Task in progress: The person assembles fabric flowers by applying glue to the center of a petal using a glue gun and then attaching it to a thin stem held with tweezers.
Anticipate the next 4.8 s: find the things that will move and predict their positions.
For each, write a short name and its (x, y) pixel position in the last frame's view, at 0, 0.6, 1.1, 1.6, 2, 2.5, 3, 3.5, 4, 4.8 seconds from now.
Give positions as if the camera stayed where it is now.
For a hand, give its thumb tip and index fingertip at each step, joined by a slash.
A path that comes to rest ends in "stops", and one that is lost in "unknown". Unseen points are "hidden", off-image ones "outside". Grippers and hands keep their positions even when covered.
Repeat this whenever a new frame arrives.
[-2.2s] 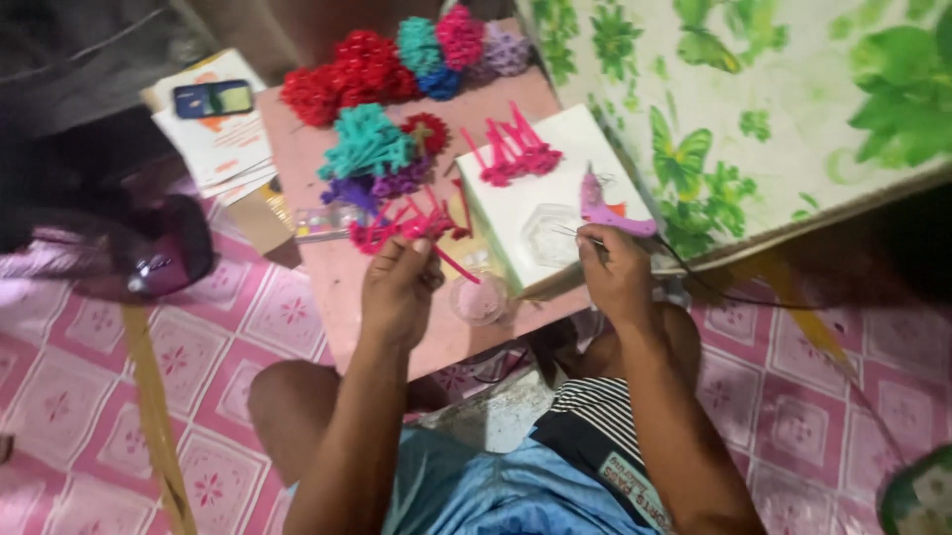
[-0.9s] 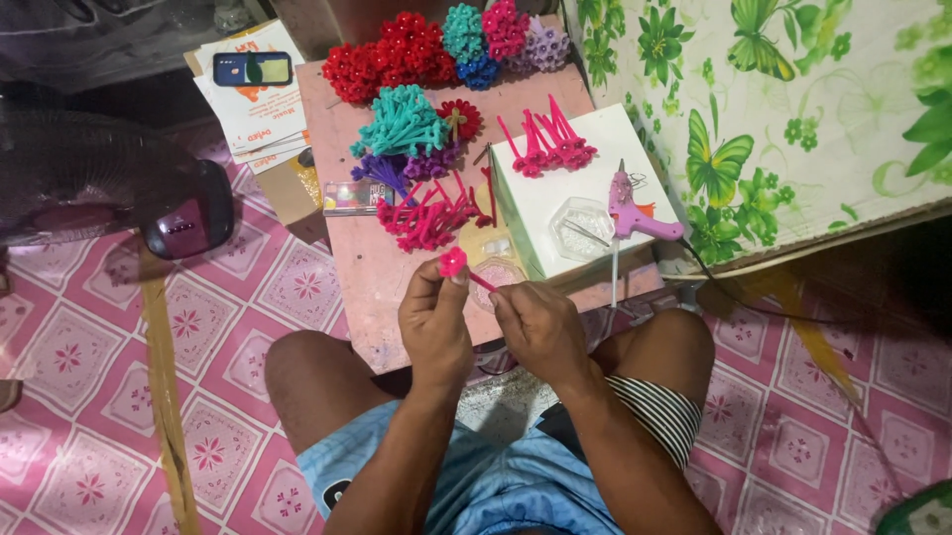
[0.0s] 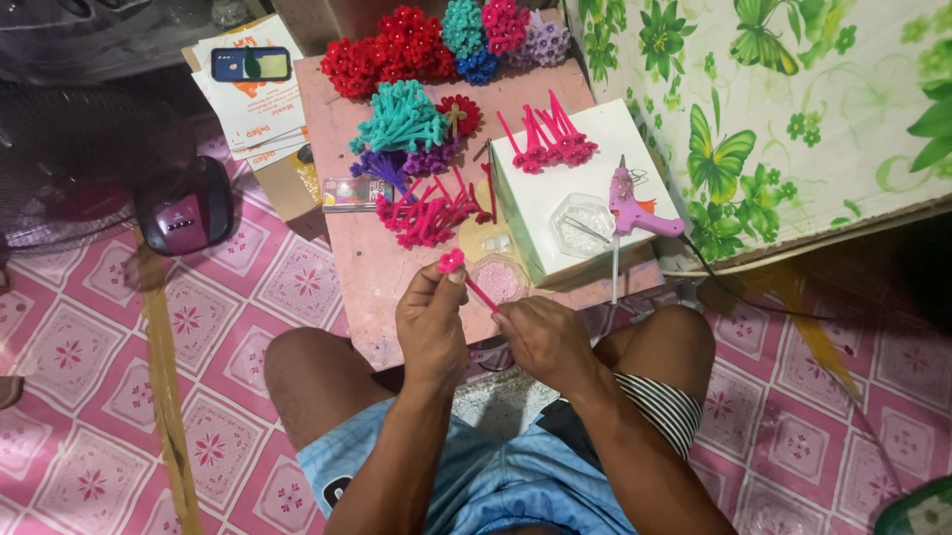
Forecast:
pink pipe-cleaner flower with stem: (455, 265) (486, 282) (531, 298) hidden hidden hidden hidden hidden hidden hidden
pink pipe-cleaner flower with stem: hidden hidden hidden hidden hidden hidden hidden hidden (472, 275) (519, 319)
left hand: (459, 270)/(457, 267) (486, 289)/(484, 288) (476, 306)/(476, 295) (360, 362)/(344, 354) (348, 353)/(341, 344) (346, 354)/(350, 346) (411, 255)/(404, 245) (416, 230)/(412, 225) (455, 256)/(449, 263) (505, 329)/(508, 316)
right hand: (496, 320)/(497, 319) (514, 314)/(517, 272) (526, 313)/(525, 282) (555, 168)/(560, 148) (550, 168)/(552, 130) (619, 216)/(632, 182) (525, 404)/(527, 389) (537, 384)/(537, 370) (509, 342)/(518, 313) (506, 338)/(510, 316)

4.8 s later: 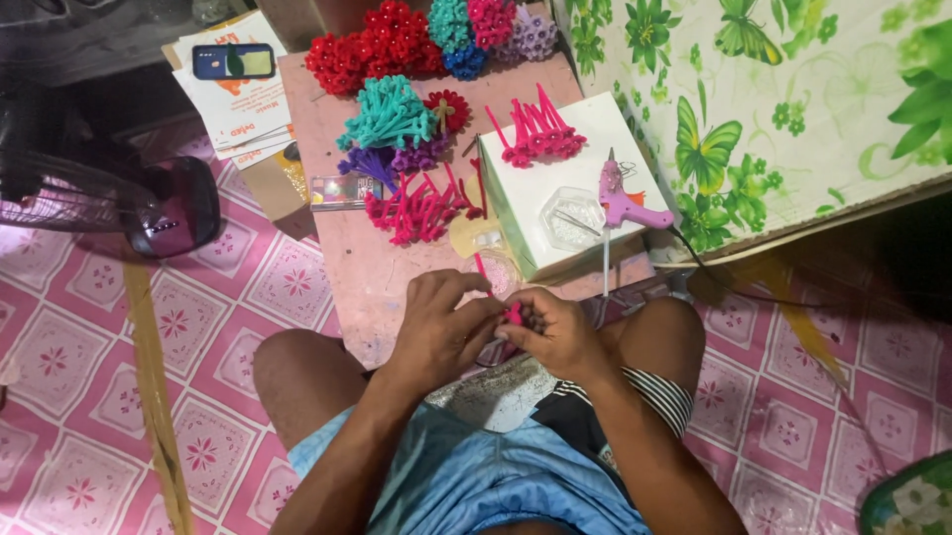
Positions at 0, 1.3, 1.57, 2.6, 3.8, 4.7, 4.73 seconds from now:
pink pipe-cleaner flower with stem: (513, 312) (471, 300) (457, 296) (447, 292) (439, 276) (509, 294) (511, 294)
left hand: (499, 322)/(501, 309) (472, 312)/(471, 313) (461, 307)/(456, 308) (451, 298)/(448, 299) (448, 290)/(455, 293) (486, 315)/(438, 257) (486, 315)/(437, 257)
right hand: (500, 331)/(504, 309) (495, 336)/(486, 336) (485, 344)/(479, 343) (487, 338)/(491, 307) (506, 323)/(501, 315) (506, 301)/(501, 302) (508, 300)/(502, 300)

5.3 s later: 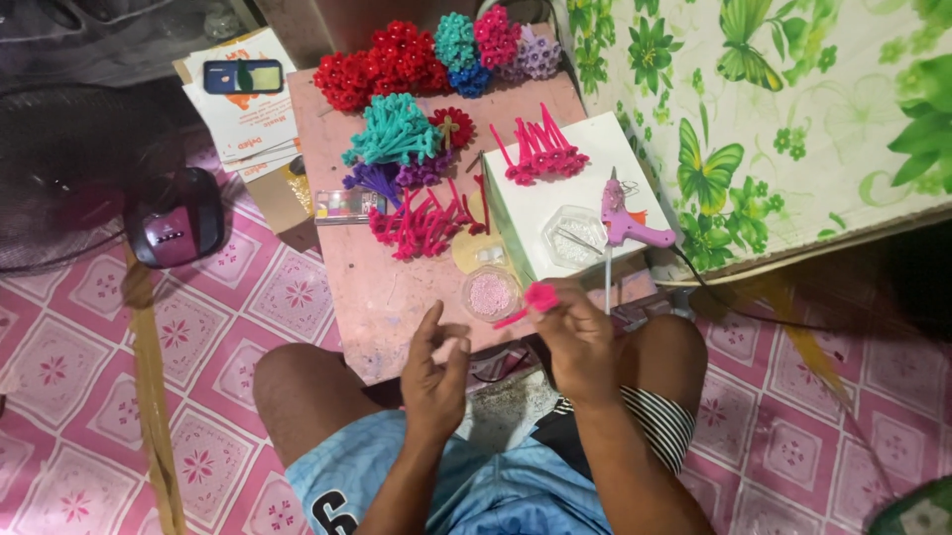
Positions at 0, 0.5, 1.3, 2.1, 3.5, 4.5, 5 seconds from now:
pink pipe-cleaner flower with stem: (538, 300) (518, 329) (502, 346) (490, 342) (497, 346) stops
pink hot glue gun: (623, 224) (623, 224) (623, 224) (679, 249) (573, 383) (578, 382) (581, 382)
left hand: (464, 343)/(438, 304) (501, 344)/(513, 318) (498, 348)/(502, 339) (484, 340)/(489, 336) (489, 347)/(494, 340) (490, 345)/(499, 339) (493, 347)/(502, 341)
right hand: (537, 311)/(534, 300) (518, 334)/(512, 343) (552, 317)/(555, 305) (647, 271)/(663, 260) (579, 406)/(581, 391) (584, 408)/(585, 399) (585, 409)/(591, 404)

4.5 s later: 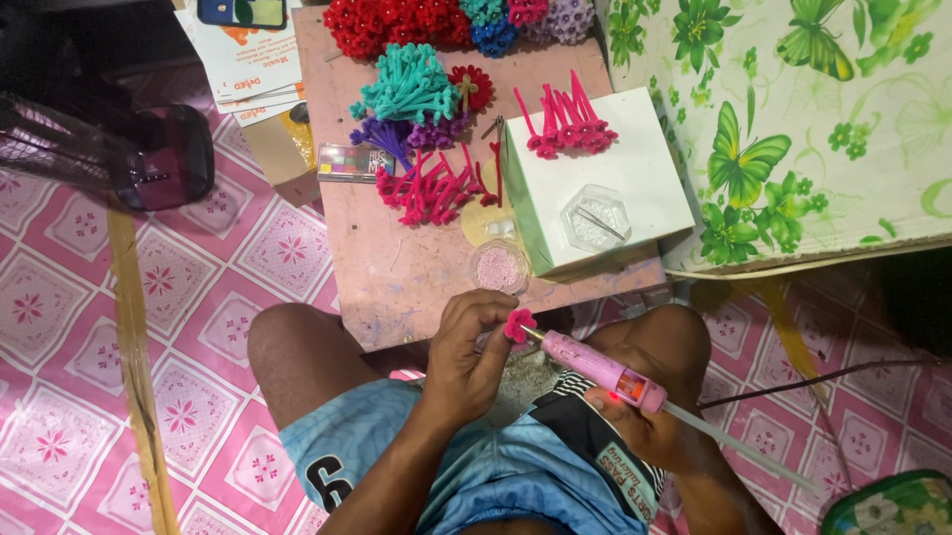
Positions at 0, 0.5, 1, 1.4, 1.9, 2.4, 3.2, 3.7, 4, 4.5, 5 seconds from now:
pink pipe-cleaner flower with stem: (519, 325) (521, 326) (521, 326) (522, 325) (519, 327) (494, 324) (435, 339) (450, 347) stops
pink hot glue gun: (602, 372) (602, 371) (605, 372) (603, 371) (602, 373) (672, 310) (642, 200) (652, 196) stops
metal tweezers: (599, 221) (599, 221) (599, 221) (599, 221) (599, 221) (599, 221) (599, 221) (599, 213) (609, 205) stops
left hand: (507, 325)/(516, 319) (510, 326)/(519, 321) (511, 327)/(519, 320) (511, 325)/(519, 320) (509, 326)/(519, 323) (491, 328)/(494, 319) (432, 344)/(437, 337) (446, 349)/(449, 345) stops
right hand: (598, 395)/(596, 386) (596, 395)/(601, 390) (599, 397)/(599, 390) (598, 402)/(605, 401) (597, 394)/(600, 388) (639, 335)/(652, 323) (625, 229)/(625, 208) (592, 207)/(590, 206) (606, 196)/(604, 193) (600, 201)/(596, 199) (605, 207)/(602, 206)

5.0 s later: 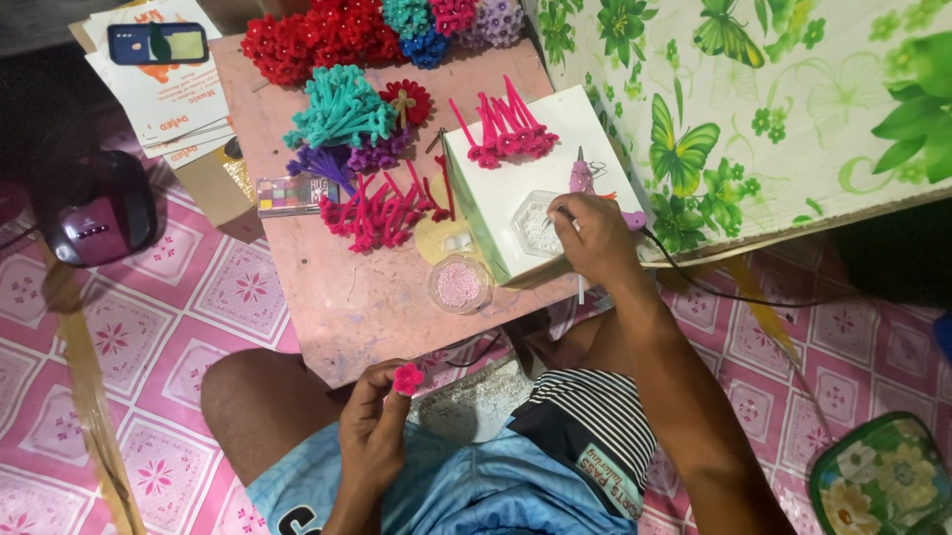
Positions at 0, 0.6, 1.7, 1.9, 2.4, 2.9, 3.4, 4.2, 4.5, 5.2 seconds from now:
pink pipe-cleaner flower with stem: (406, 379) (409, 377) (407, 377) (409, 375) (467, 369) stops
metal tweezers: (556, 218) (555, 220) (553, 221) (562, 219) (511, 355) stops
left hand: (403, 384)/(408, 377) (405, 381)/(410, 373) (404, 381)/(409, 374) (407, 379)/(411, 371) (460, 370)/(468, 364) stops
right hand: (553, 215)/(550, 213) (554, 216)/(549, 212) (551, 216)/(547, 216) (567, 219)/(558, 213) (535, 347)/(525, 340) (532, 342)/(521, 335) (533, 340)/(523, 333) (532, 343)/(523, 337) stops

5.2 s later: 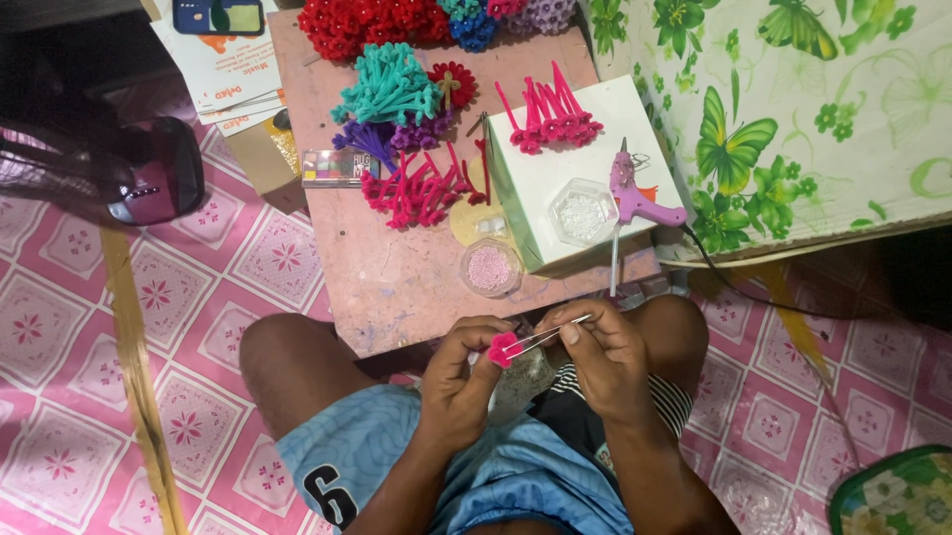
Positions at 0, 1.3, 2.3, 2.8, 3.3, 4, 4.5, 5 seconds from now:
pink pipe-cleaner flower with stem: (503, 349) (502, 351) (485, 340) (466, 325) (469, 327) (454, 320) stops
metal tweezers: (547, 334) (542, 334) (546, 329) (587, 210) (590, 220) stops
left hand: (497, 349)/(505, 344) (498, 360)/(508, 341) (481, 341)/(493, 333) (456, 335)/(470, 318) (480, 336)/(484, 322) (466, 325)/(464, 325) (462, 331)/(462, 326) (464, 331)/(463, 336)
right hand: (567, 327)/(558, 324) (562, 325)/(553, 324) (568, 324)/(559, 316) (605, 224)/(606, 219) (585, 270)/(585, 255) (479, 365)/(482, 341) (501, 364)/(495, 363) (500, 360)/(496, 348)

